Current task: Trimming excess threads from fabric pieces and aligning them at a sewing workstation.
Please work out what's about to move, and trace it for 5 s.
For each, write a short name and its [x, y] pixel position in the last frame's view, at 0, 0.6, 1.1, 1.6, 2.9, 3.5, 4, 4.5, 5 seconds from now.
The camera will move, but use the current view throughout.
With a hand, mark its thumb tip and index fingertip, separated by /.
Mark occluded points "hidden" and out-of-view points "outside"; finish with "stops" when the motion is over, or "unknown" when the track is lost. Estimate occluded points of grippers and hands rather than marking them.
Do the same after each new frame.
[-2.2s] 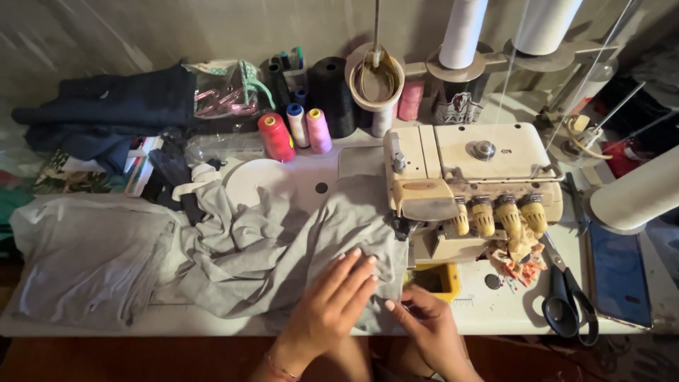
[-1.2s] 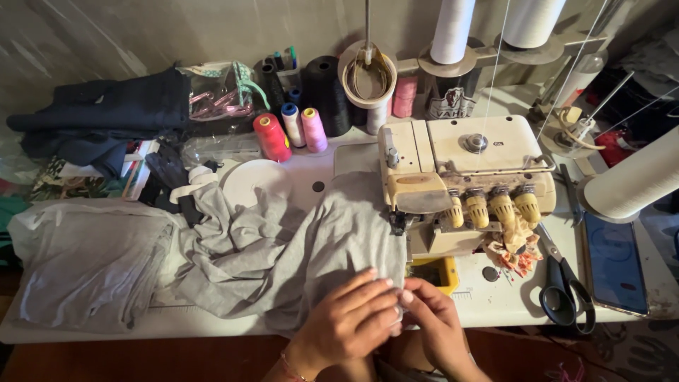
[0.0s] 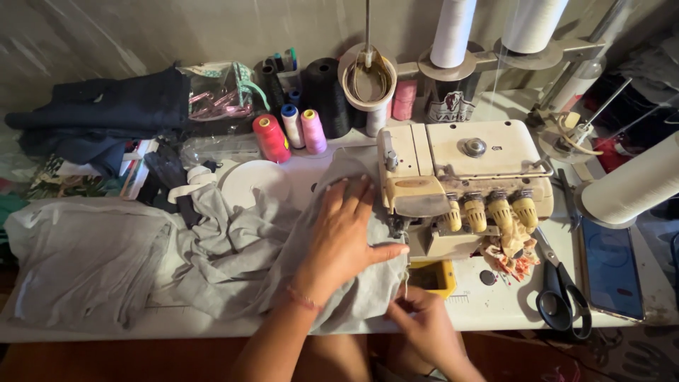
left hand: [403, 251]/[373, 194] [360, 286]/[375, 269] [366, 285]/[379, 270] [351, 271]/[373, 258] [414, 316]/[406, 280] [401, 277]/[400, 258] [411, 272]/[412, 255] [401, 264]/[402, 267] [407, 260]/[415, 258]
right hand: [384, 302]/[388, 309] [387, 306]/[389, 310] [402, 287]/[393, 281] [370, 324]/[376, 328] [403, 288]/[409, 298] [396, 293]/[408, 305] [397, 292]/[402, 304] [396, 289]/[406, 304] [401, 285]/[402, 293]

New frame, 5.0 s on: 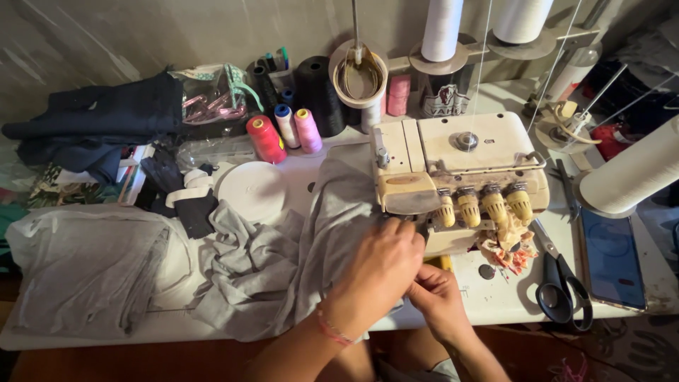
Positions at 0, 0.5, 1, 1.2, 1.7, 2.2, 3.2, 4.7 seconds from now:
light grey fabric garment: [306, 256] [306, 253] [306, 254] [305, 255] [306, 257] [309, 270] [313, 267] [322, 259]
left hand: [402, 255]/[410, 252] [393, 260]/[393, 262] [389, 254]/[391, 253] [388, 258]/[393, 245] [370, 310]/[366, 302] [357, 276]/[359, 283] [386, 287]/[386, 280] [288, 320]/[268, 296]
right hand: [398, 280]/[399, 288] [396, 278]/[405, 294] [395, 273]/[398, 289] [395, 274]/[398, 287] [380, 294]/[374, 283] [388, 298]/[381, 289] [388, 300]/[389, 284] [352, 324]/[365, 332]

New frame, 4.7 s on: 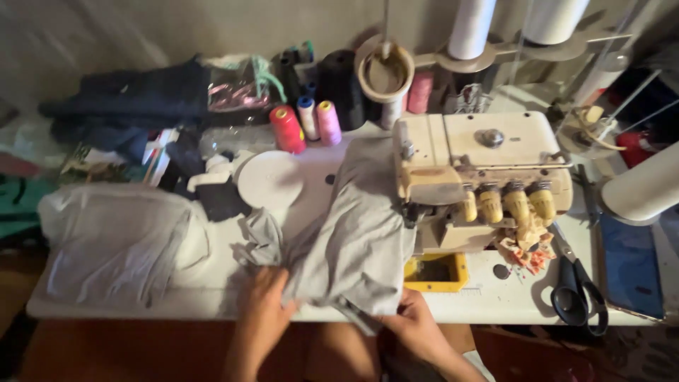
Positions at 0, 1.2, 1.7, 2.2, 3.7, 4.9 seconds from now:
light grey fabric garment: [339, 249] [333, 245] [334, 246] [334, 244] [338, 242] [331, 234]
left hand: [303, 307]/[285, 282] [385, 305]/[388, 295] [392, 310]/[398, 307] [406, 304]/[400, 303] [414, 304]/[416, 297] [400, 263]/[407, 254]
right hand: [367, 314]/[380, 323] [411, 297]/[407, 274] [414, 298]/[408, 281] [409, 292]/[415, 309] [411, 313]/[405, 300] [415, 261]/[418, 284]

